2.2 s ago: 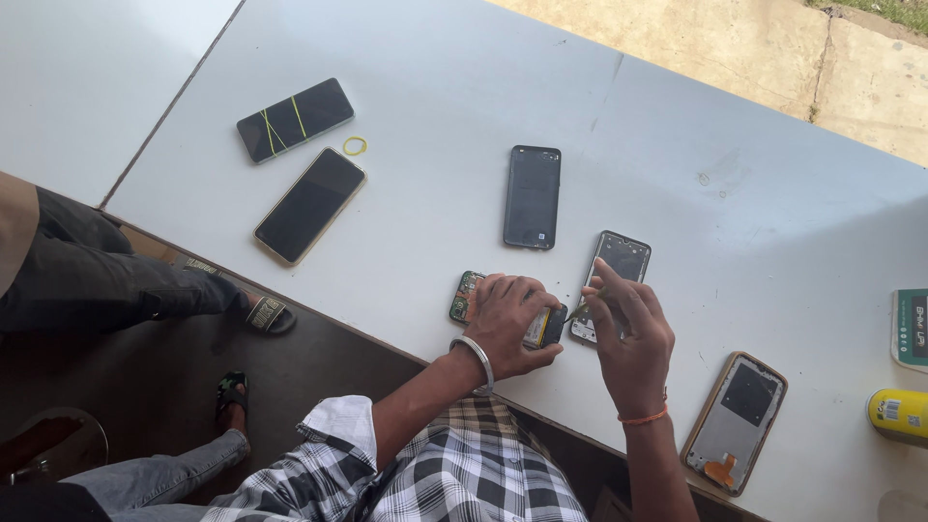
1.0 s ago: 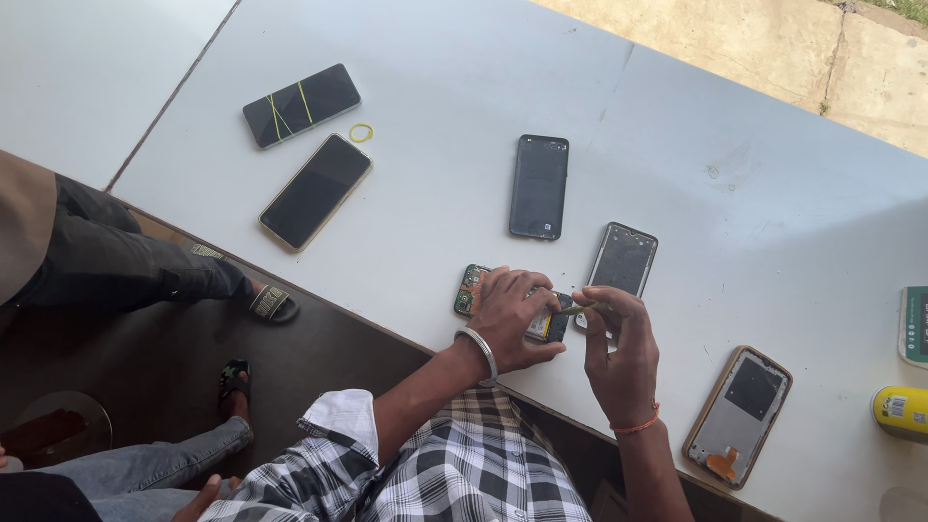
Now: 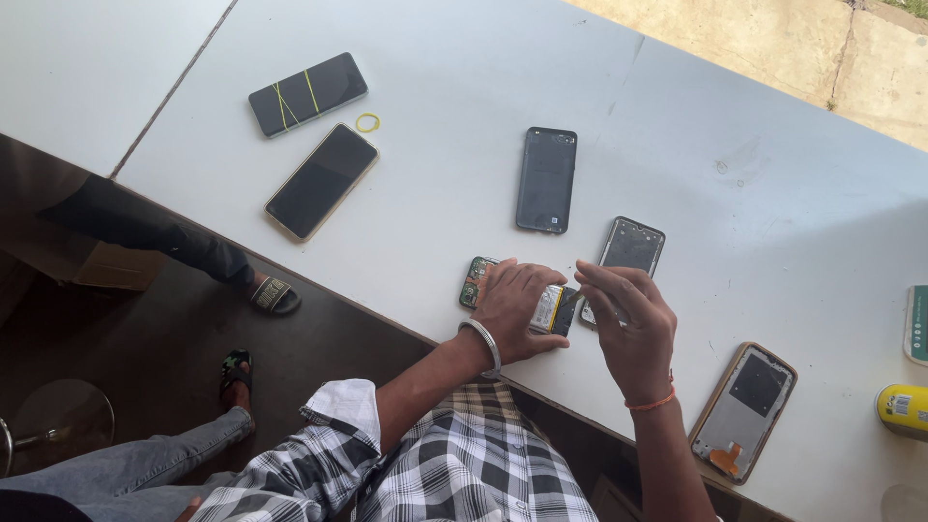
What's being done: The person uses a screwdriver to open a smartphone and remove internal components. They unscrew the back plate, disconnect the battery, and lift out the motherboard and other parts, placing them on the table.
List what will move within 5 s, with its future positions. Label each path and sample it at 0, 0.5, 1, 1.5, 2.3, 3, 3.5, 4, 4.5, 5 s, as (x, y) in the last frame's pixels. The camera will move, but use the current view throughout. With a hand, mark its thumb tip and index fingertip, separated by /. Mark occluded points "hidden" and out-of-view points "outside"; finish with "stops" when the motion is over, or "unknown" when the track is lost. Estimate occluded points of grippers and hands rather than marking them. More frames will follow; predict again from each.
yellow-green screwdriver: (583, 291) (586, 286) (573, 290) (591, 306) (589, 300) (590, 305) (613, 332) (617, 320) (623, 325) (600, 334)
left hand: (567, 347)/(562, 279) (571, 295)/(586, 275) (570, 320)/(567, 288) (540, 361)/(554, 303) (539, 351)/(547, 300) (547, 347)/(553, 301) (550, 336)/(556, 301) (555, 342)/(555, 275) stops
right hand: (585, 290)/(583, 267) (585, 282)/(596, 265) (569, 302)/(584, 285) (591, 305)/(601, 282) (577, 300)/(592, 275) (588, 300)/(599, 273) (612, 334)/(635, 320) (623, 320)/(647, 316) (635, 324)/(654, 322) (602, 345)/(614, 338)

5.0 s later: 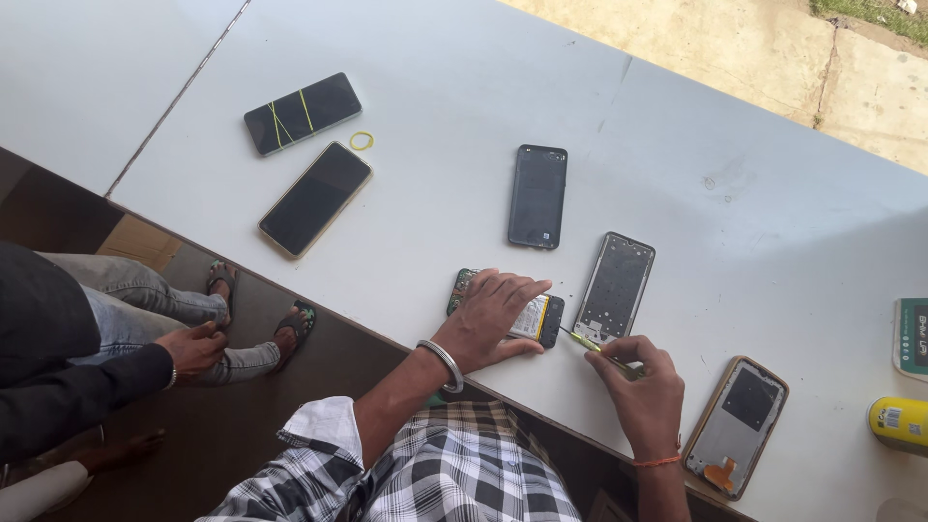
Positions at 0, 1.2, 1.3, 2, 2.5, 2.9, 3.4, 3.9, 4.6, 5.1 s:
yellow-green screwdriver: (594, 348) (579, 340) (575, 348) (592, 356) (595, 360) (597, 359) (591, 331) (577, 338) (612, 340) (613, 345)
small black speaker module: (552, 322) (558, 318) (549, 313) (539, 319) (558, 281) (544, 277) stops
left hand: (544, 357)/(548, 283) (540, 360)/(548, 301) (538, 359)/(549, 298) (535, 328)/(530, 309) (549, 289)/(545, 281) (521, 286)/(521, 278) (522, 322)/(520, 280) (518, 289)/(522, 278) (531, 322)/(526, 318) (534, 313)/(528, 304)
right hand: (596, 358)/(608, 352) (573, 341)/(580, 334) (562, 347)/(574, 337) (577, 352)/(590, 346) (577, 353)/(590, 345) (581, 352)/(592, 346) (585, 338)/(599, 329) (563, 346)/(574, 330) (602, 344)/(602, 330) (607, 349)/(607, 335)

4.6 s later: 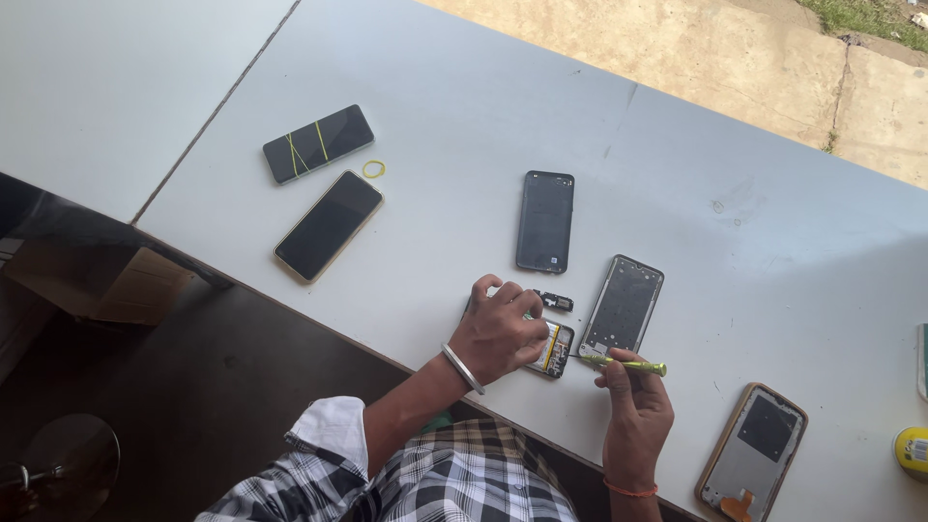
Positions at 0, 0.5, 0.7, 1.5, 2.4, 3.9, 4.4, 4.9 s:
yellow-green screwdriver: (624, 364) (625, 368) (628, 370) (626, 371) (632, 371) (619, 332) (626, 341) (627, 352)
opened smartphone with exposed circuit board: (521, 336) (516, 334) (516, 335) (517, 336) (516, 338) (538, 369) stops
left hand: (541, 344)/(536, 340) (544, 335)/(538, 327) (544, 321)/(538, 314) (540, 346)/(534, 337) (513, 292)/(515, 287) (529, 399)/(527, 326) (540, 433)/(514, 323) (558, 362)/(570, 328)
right hand: (614, 367)/(614, 353) (618, 373)/(618, 358) (620, 372)/(621, 358) (618, 373)/(619, 359) (628, 373)/(627, 358) (628, 340)/(650, 322) (637, 343)/(657, 327) (640, 355)/(662, 340)

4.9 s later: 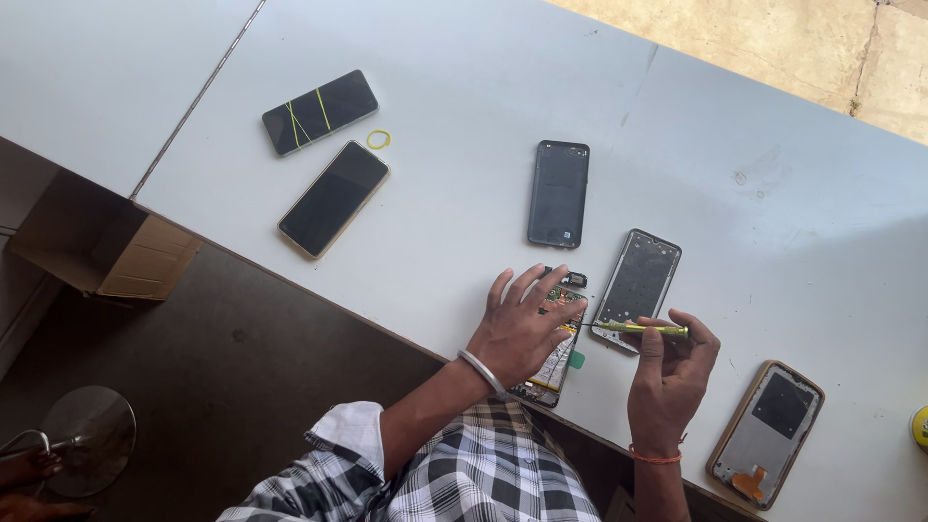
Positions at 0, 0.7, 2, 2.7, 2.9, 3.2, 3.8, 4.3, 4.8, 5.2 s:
yellow-green screwdriver: (638, 328) (640, 350) (655, 356) (590, 366) stops
thin black antenna cable: (560, 364) (509, 389) (554, 257) (543, 260) stops
left hand: (568, 338)/(580, 304) (482, 378)/(479, 374) (504, 283)/(498, 277) (544, 411)/(526, 307) (556, 407)/(536, 301) (557, 409)/(535, 303) stops
right hand: (652, 331)/(674, 316) (656, 356)/(665, 346) (646, 372)/(659, 380) (566, 357)/(578, 324) (578, 358)/(592, 332) (580, 350)/(591, 349) (586, 334)/(590, 319) (583, 330)/(593, 316) stops

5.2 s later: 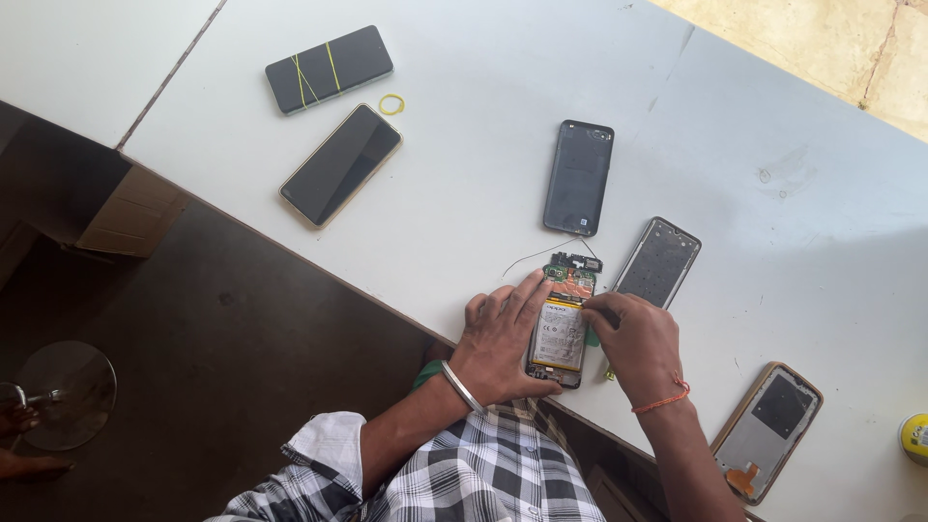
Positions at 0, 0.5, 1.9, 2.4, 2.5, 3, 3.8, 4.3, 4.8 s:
silver phone battery with green pull tab: (558, 335) (558, 335) (558, 335) (558, 335) (558, 335) (558, 335) (570, 334) (572, 334) (577, 330)
left hand: (557, 397)/(544, 285) (557, 397)/(543, 285) (551, 393)/(543, 281) (549, 393)/(548, 277) (551, 392)/(551, 275) (552, 395)/(549, 276) (569, 395)/(566, 275) (572, 396)/(568, 275) (572, 397)/(562, 270)
right hand: (587, 313)/(590, 305) (586, 312)/(590, 308) (588, 308)/(585, 297) (587, 306)/(588, 296) (588, 307)/(588, 296) (614, 308)/(616, 294) (600, 339)/(604, 339) (604, 341)/(605, 340) (589, 326)/(616, 326)

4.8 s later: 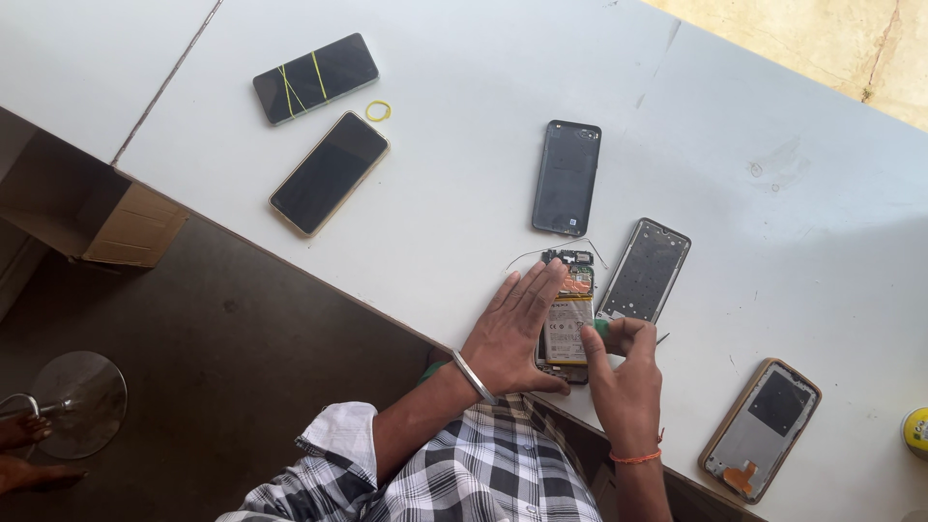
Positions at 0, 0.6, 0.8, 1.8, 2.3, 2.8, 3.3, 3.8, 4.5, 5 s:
silver phone battery with green pull tab: (570, 331) (610, 330) (617, 331) (591, 326) (592, 327) (592, 324) (594, 328) (595, 329) (596, 317) (585, 318)
left hand: (571, 397)/(557, 270) (558, 407)/(551, 269) (555, 405)/(545, 271) (556, 315)/(570, 315) (571, 326)/(579, 320) (564, 311)/(578, 315) (568, 323)/(578, 318) (578, 334)/(572, 319) (582, 336)/(587, 293) (567, 320)/(580, 318)
right hand: (586, 326)/(614, 324) (608, 357)/(617, 361) (617, 354)/(623, 370) (613, 342)/(602, 328) (596, 355)/(604, 362) (602, 351)/(617, 348) (611, 342)/(604, 323) (607, 343)/(607, 328) (606, 350)/(623, 349) (608, 344)/(648, 324)

